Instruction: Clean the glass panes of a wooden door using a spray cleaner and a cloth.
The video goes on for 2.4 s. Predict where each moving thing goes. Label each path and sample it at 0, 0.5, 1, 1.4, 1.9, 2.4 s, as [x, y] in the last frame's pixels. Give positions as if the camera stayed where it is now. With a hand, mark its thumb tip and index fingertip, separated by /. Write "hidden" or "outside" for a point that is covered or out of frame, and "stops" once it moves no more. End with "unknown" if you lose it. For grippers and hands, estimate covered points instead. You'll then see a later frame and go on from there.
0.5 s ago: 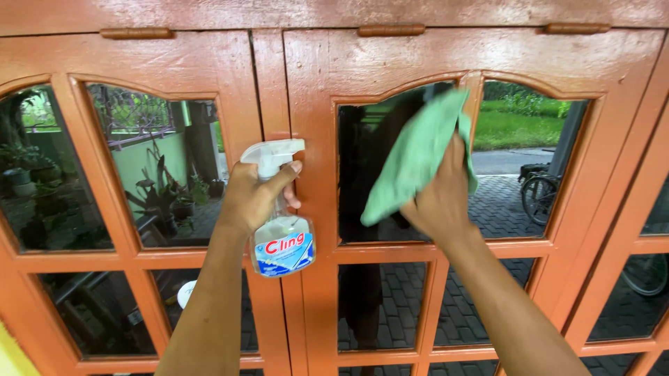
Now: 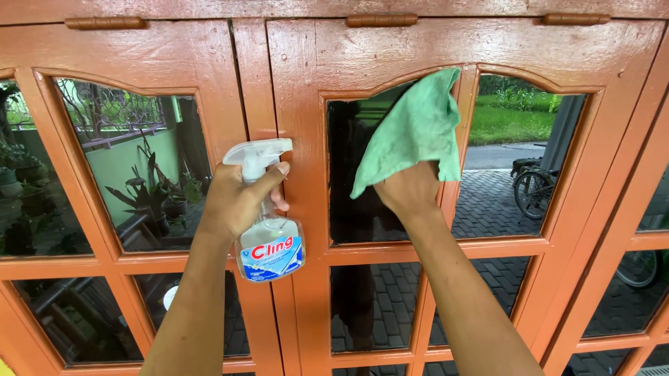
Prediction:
green cloth: [413, 131] [400, 256] [434, 144] [390, 140] [334, 151] [355, 204]
left hand: [292, 167]/[285, 204] [290, 166]/[286, 187] [292, 168]/[285, 206] [290, 167]/[282, 203] [286, 171]/[284, 201] [285, 167]/[279, 198]
right hand: [386, 144]/[403, 124] [377, 254]/[389, 239] [394, 149]/[405, 132] [337, 139]/[357, 124] [299, 166]/[309, 126] [327, 216]/[333, 183]

